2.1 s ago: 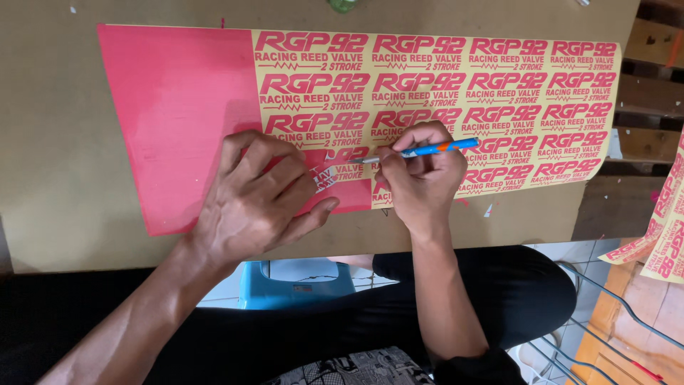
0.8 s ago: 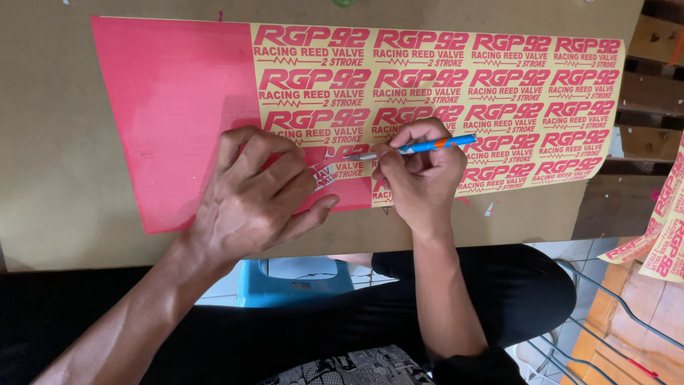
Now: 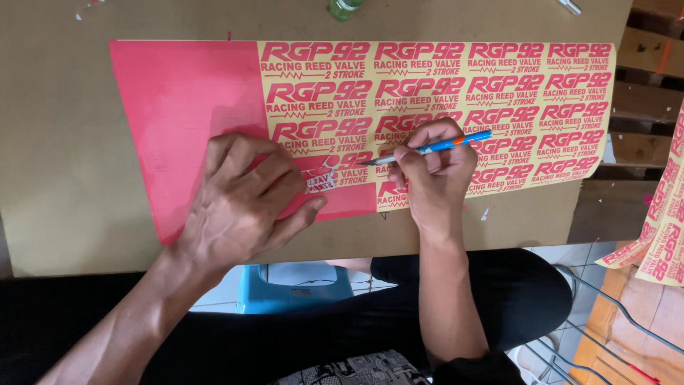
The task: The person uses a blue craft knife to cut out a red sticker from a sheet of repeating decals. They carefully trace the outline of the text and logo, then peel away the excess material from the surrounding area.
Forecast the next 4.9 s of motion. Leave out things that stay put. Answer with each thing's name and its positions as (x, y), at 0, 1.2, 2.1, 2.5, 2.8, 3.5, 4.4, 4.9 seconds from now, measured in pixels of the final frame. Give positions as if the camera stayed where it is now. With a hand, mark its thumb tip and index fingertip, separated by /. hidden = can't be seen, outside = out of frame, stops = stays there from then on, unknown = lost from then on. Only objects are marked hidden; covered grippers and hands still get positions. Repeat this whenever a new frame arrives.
blue craft knife: (427, 149) (399, 166) (404, 163) (397, 170) (402, 167) (402, 168) (410, 160) (408, 160)
left hand: (325, 196)/(292, 189) (318, 199)/(290, 190) (311, 191)/(287, 188) (311, 191)/(286, 186) (309, 189)/(286, 186) (306, 187)/(285, 185) stops
right hand: (400, 145)/(415, 146) (378, 171)/(383, 167) (378, 160)/(388, 162) (370, 171)/(381, 169) (374, 169)/(386, 166) (372, 170)/(384, 170) (380, 160)/(390, 161) (378, 158)/(390, 161)

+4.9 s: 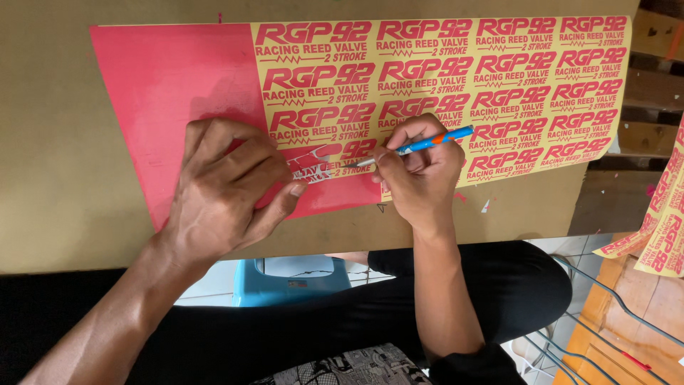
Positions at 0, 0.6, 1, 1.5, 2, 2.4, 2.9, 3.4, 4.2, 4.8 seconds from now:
blue craft knife: (413, 148) (410, 149) (410, 148) (407, 147) (407, 144) (407, 145) (408, 146) (398, 152) (419, 145) (413, 145)
left hand: (301, 180)/(285, 176) (303, 181)/(283, 175) (304, 181)/(281, 177) (302, 176)/(282, 177) (302, 174)/(279, 174) (301, 173)/(278, 176) (301, 175)/(278, 177) (300, 174)/(277, 176) (289, 165)/(268, 174) (280, 170)/(263, 174)
right hand: (381, 146)/(393, 149) (378, 146)/(390, 149) (379, 145)/(394, 148) (372, 144)/(388, 145) (381, 139)/(394, 141) (381, 141)/(392, 141) (378, 139)/(392, 142) (366, 149)/(380, 152) (392, 138)/(408, 141) (391, 140)/(401, 140)

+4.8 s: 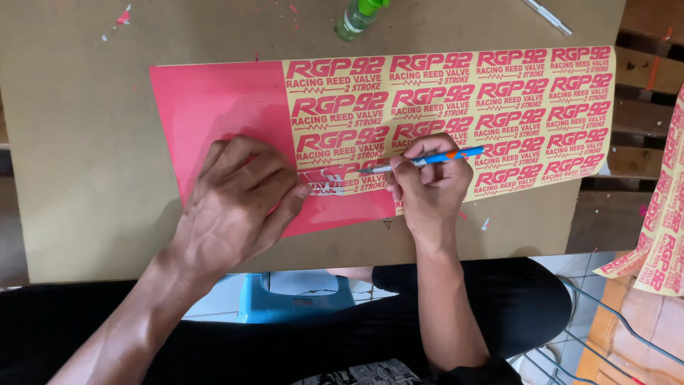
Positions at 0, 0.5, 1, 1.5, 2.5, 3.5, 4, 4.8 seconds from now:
blue craft knife: (421, 161) (405, 165) (403, 164) (409, 162) (411, 164) (399, 170) stops
strip of excess red vinyl: (322, 183) (315, 188) (313, 187) (311, 188) (310, 188) stops
left hand: (306, 184)/(289, 188) (295, 186)/(281, 192) (295, 184)/(279, 190) (285, 177)/(275, 186) (286, 176)/(274, 187) (274, 170)/(267, 186) stops
right hand: (400, 158)/(410, 158) (381, 160)/(392, 162) (374, 159)/(390, 161) (380, 158)/(395, 160) (381, 159)/(396, 161) (374, 167)/(385, 169) stops

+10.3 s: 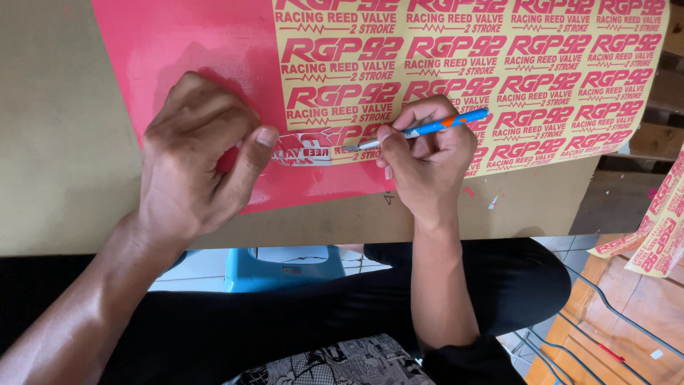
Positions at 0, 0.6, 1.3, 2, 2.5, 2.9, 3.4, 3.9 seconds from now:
blue craft knife: (418, 132) (425, 127) (431, 121) (407, 131) (406, 132) (407, 129) (406, 137) (400, 137)
left hand: (267, 128)/(252, 147) (310, 147)/(263, 159) (271, 135)/(247, 152) (263, 135)/(239, 157) (260, 133)/(240, 150) (260, 131)/(236, 151) (255, 129)/(235, 148) (256, 127)/(235, 150)
right hand: (383, 124)/(400, 128) (397, 120)/(414, 124) (400, 110)/(416, 118) (374, 124)/(391, 128) (373, 127)/(388, 130) (376, 124)/(391, 127) (373, 130)/(389, 134) (369, 131)/(384, 137)

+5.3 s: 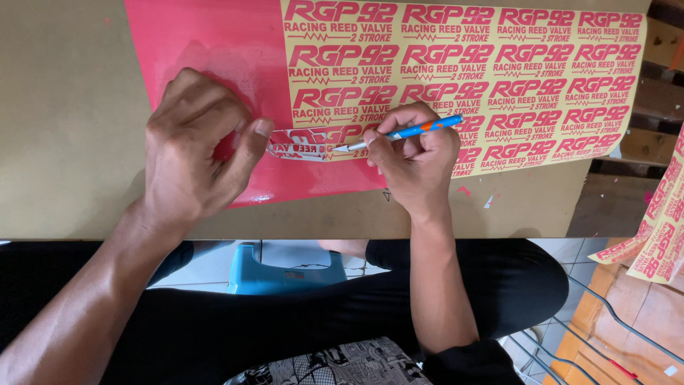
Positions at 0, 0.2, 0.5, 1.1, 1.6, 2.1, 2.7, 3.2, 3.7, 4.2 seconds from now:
blue craft knife: (399, 135) (399, 134) (403, 134) (400, 130) (412, 128) (405, 128) (402, 129) (398, 133) (395, 131) (404, 129)
strip of excess red vinyl: (296, 144) (295, 144) (294, 144) (295, 145) (293, 147) (287, 148) (287, 146) (278, 145) (274, 145) (262, 144)
left hand: (265, 119)/(246, 138) (265, 117)/(246, 140) (265, 119)/(243, 140) (263, 118)/(244, 141) (265, 117)/(240, 144) (260, 118)/(231, 150) (260, 115)/(224, 147) (240, 104)/(209, 142) (237, 102)/(205, 143) (215, 102)/(188, 145)
right hand: (369, 130)/(383, 135) (370, 129)/(383, 134) (372, 128)/(387, 134) (370, 125)/(385, 129) (383, 121)/(397, 124) (374, 119)/(391, 124) (371, 121)/(388, 126) (364, 125)/(382, 131) (366, 126)/(380, 131) (374, 122)/(389, 127)

